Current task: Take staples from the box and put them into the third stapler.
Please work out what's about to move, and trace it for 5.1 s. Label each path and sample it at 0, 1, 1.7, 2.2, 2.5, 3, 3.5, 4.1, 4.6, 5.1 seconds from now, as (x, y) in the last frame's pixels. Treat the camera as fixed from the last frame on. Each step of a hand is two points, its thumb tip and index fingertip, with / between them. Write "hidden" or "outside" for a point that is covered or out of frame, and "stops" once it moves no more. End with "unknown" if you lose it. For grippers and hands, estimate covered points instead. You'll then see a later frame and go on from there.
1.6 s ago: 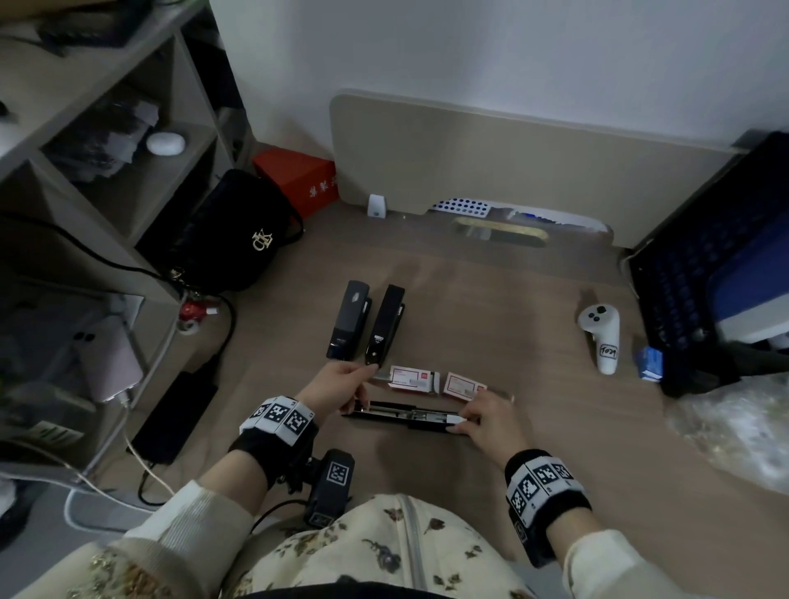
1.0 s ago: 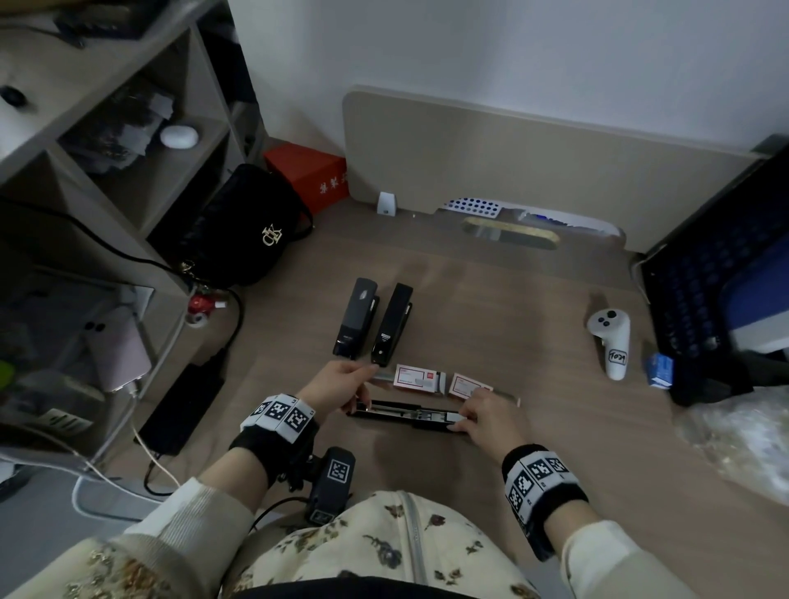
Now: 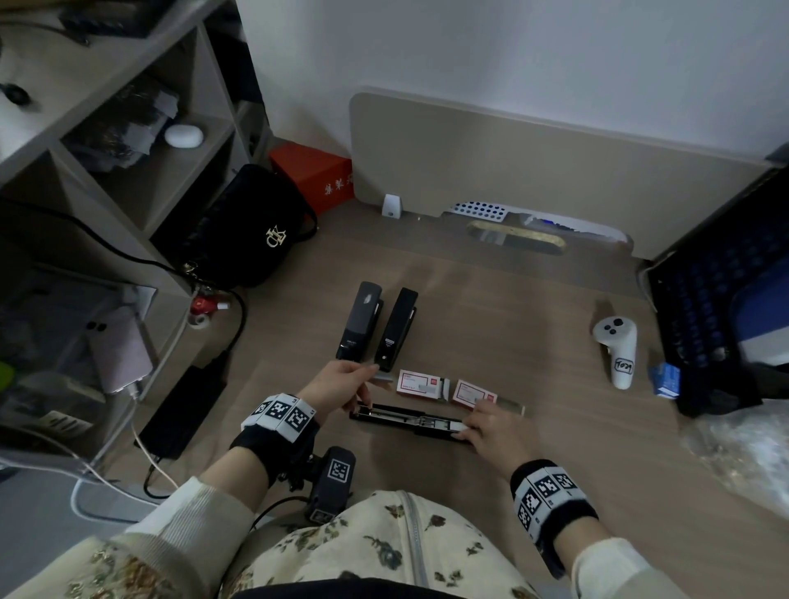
strip of staples: (385, 377) (407, 383) (420, 379) (425, 387) (476, 409) (482, 429) (478, 429) (474, 428) hidden hidden
left hand: (374, 365)/(378, 381) (404, 367)/(407, 387) (425, 363)/(417, 392) (430, 370)/(417, 397) (393, 359)/(402, 374) (376, 376)/(379, 381) (373, 377)/(379, 383) (371, 377)/(379, 384) (375, 375)/(382, 382) (365, 386)/(350, 395)
right hand: (455, 425)/(463, 425) (442, 416)/(444, 393) (423, 384)/(421, 384) (425, 396)/(426, 384) (477, 420)/(480, 413) (478, 437)/(483, 436) (475, 428)/(477, 424) (467, 429)/(471, 418) (476, 445)/(476, 437) (469, 431)/(475, 428)

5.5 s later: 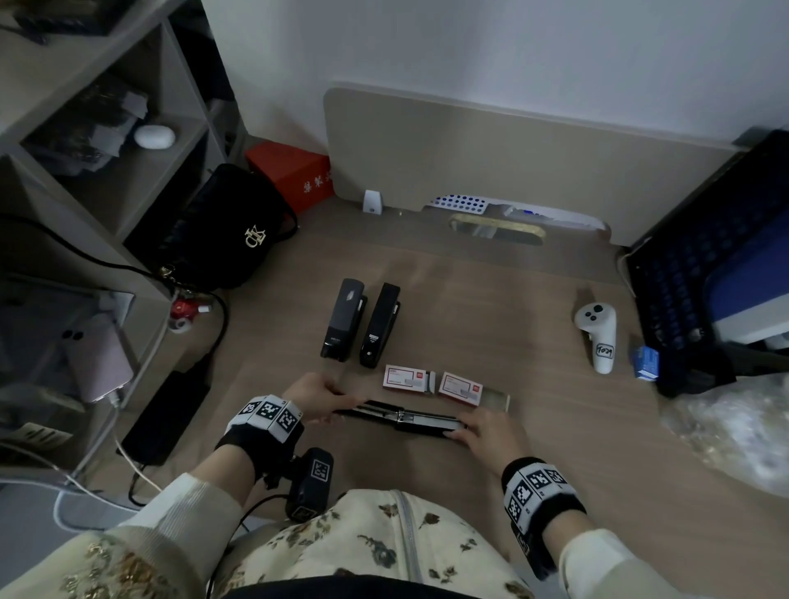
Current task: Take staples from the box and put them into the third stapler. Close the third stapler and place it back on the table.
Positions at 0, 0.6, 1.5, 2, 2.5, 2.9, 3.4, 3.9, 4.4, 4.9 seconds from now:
small black stapler: (404, 419) (415, 426) (412, 424) (407, 421) (402, 418) (407, 406) (428, 337) (408, 335) (409, 327) (413, 321)
grey stapler: (344, 319) (344, 319) (344, 319) (344, 319) (344, 319) (344, 316) (353, 313) (358, 304) (367, 307) (373, 312)
long black stapler: (380, 325) (380, 325) (380, 325) (380, 325) (380, 325) (380, 325) (380, 325) (380, 318) (388, 318) (396, 318)
left hand: (365, 399)/(343, 408) (408, 397)/(404, 403) (381, 386)/(385, 395) (344, 342)/(350, 353) (328, 323)/(324, 323) (343, 322)/(341, 326) (357, 320)/(353, 322) (372, 327)/(361, 323) (371, 354)/(365, 328) (377, 359)/(371, 333)
right hand: (449, 424)/(464, 432) (429, 443)/(440, 402) (420, 429)/(424, 414) (424, 423)/(415, 394) (404, 434)/(411, 405) (409, 419)/(417, 401) (435, 351)/(436, 336) (433, 334)/(412, 307) (405, 363)/(425, 306) (398, 363)/(416, 297)

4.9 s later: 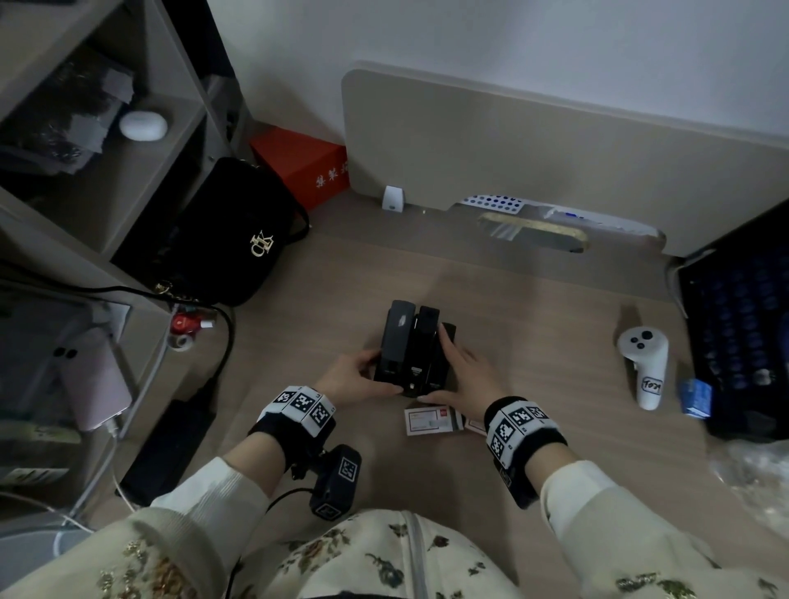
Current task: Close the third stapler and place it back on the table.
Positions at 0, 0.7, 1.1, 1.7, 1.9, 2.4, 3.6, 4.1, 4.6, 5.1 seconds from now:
red and white staple box: (430, 421) (427, 427) (423, 442) (421, 442) (423, 445) (430, 440) (451, 437) (462, 422) (477, 386) (460, 388)
left hand: (399, 392)/(391, 356) (367, 384)/(362, 368) (370, 399)/(367, 393) (425, 425)/(418, 429) (426, 424)/(424, 429) (431, 417)/(431, 423) (452, 408)/(448, 412) (459, 409)/(460, 415) (396, 386)/(407, 397) (390, 386)/(399, 396)
right hand: (421, 396)/(443, 320) (435, 444)/(446, 403) (435, 452)/(449, 423) (436, 453)/(443, 415) (437, 462)/(447, 417) (465, 424)/(453, 442) (466, 427)/(461, 415) (434, 434)/(468, 379) (463, 403)/(481, 364) (455, 405)/(480, 359)

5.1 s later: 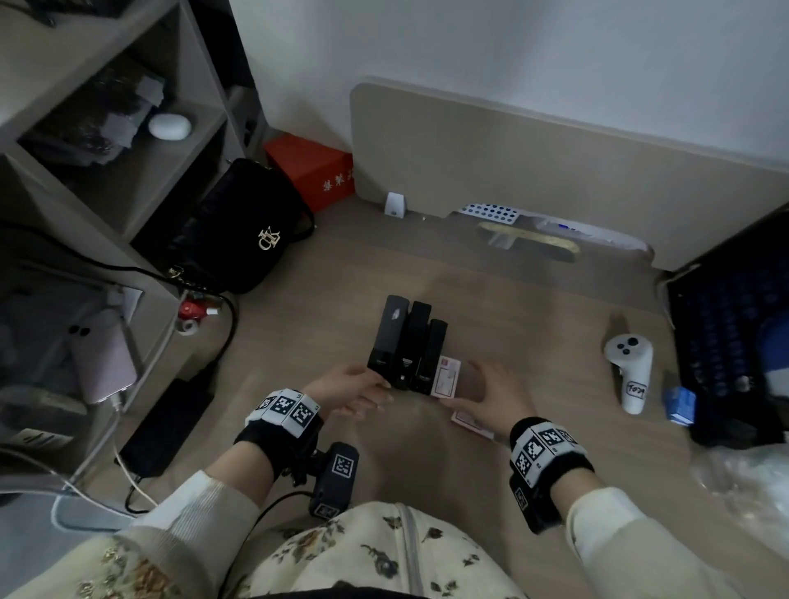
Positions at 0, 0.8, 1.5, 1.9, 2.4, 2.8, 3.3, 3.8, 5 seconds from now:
red and white staple box: (473, 424) (458, 421) (417, 413) (412, 402) (425, 409) (432, 436) (432, 390) (455, 399) (474, 377)
left hand: (381, 374)/(390, 385) (404, 381)/(409, 398) (419, 389)/(420, 407) (412, 379)/(418, 396) (424, 389)/(431, 405) (433, 419)/(436, 427) (432, 377)/(432, 383) (445, 397)/(446, 410) (401, 349)/(400, 328)
right hand: (443, 397)/(470, 356) (457, 423)/(469, 403) (442, 437)/(462, 400) (497, 401)/(464, 412) (478, 396)/(462, 413) (453, 434)/(442, 428) (435, 404)/(450, 375) (429, 418)/(458, 371) (451, 396)/(468, 369)

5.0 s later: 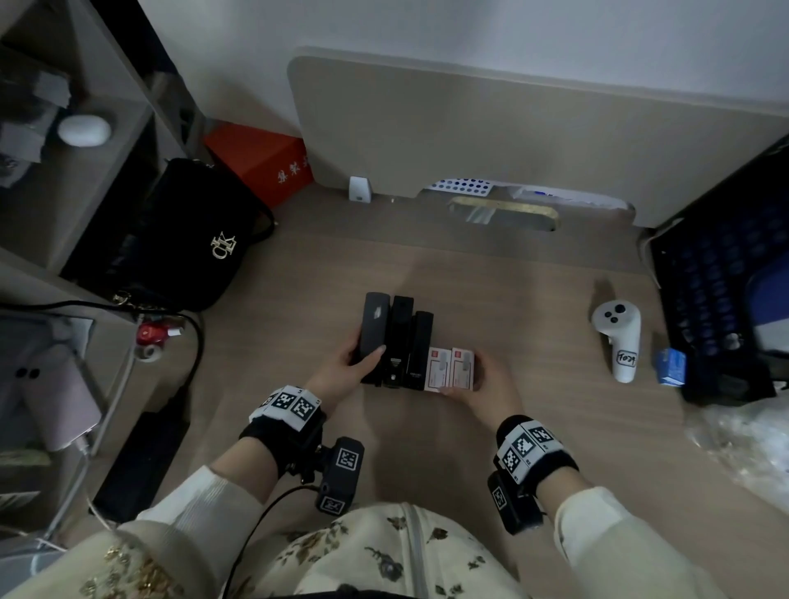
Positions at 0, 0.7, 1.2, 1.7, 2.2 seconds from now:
right hand: (439, 390)/(455, 360) (450, 394)/(472, 348) (429, 395)/(455, 336) (439, 361)/(438, 364) (443, 367)/(451, 349)

